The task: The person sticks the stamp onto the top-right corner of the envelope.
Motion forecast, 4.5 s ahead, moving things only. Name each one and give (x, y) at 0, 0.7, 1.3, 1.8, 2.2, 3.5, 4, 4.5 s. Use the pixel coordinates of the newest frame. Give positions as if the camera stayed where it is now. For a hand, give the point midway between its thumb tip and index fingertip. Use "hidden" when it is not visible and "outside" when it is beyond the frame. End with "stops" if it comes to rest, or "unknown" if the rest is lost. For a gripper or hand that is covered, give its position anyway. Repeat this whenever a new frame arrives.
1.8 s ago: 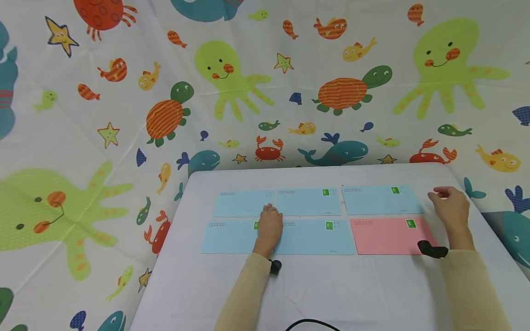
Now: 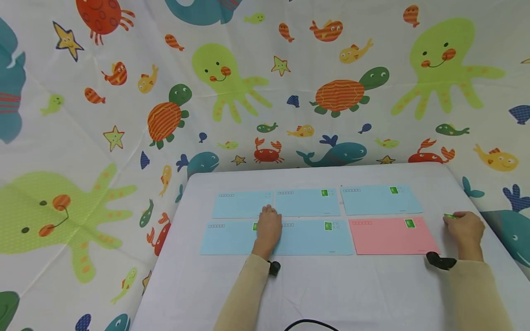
left hand: (272, 214) (272, 214) (272, 212) (266, 209) (251, 209) (215, 215) stops

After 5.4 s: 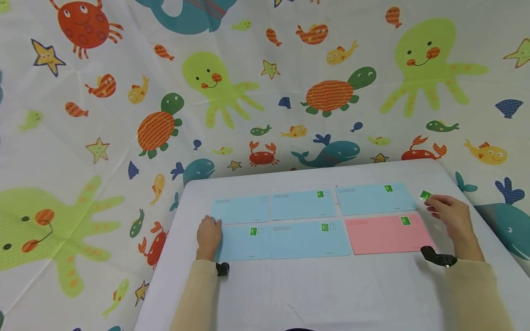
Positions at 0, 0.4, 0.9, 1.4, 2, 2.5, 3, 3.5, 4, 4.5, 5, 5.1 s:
green postage stamp: (425, 195) (418, 196) (406, 194) (385, 190) (360, 185) (347, 182) (330, 180) (311, 182) (296, 185) (281, 193) (266, 199) (264, 199)
right hand: (428, 197) (422, 195) (409, 194) (383, 191) (358, 186) (344, 183) (329, 182) (310, 185) (296, 185) (278, 194) (265, 199) (263, 200)

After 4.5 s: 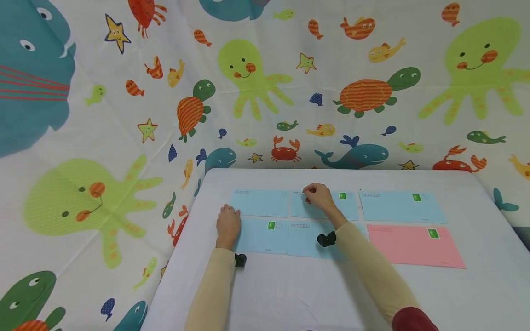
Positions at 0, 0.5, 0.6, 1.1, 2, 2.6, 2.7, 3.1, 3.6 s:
green postage stamp: (306, 191) (290, 196) (288, 195) (281, 196) (277, 195) stops
right hand: (301, 192) (287, 195) (285, 196) (277, 196) stops

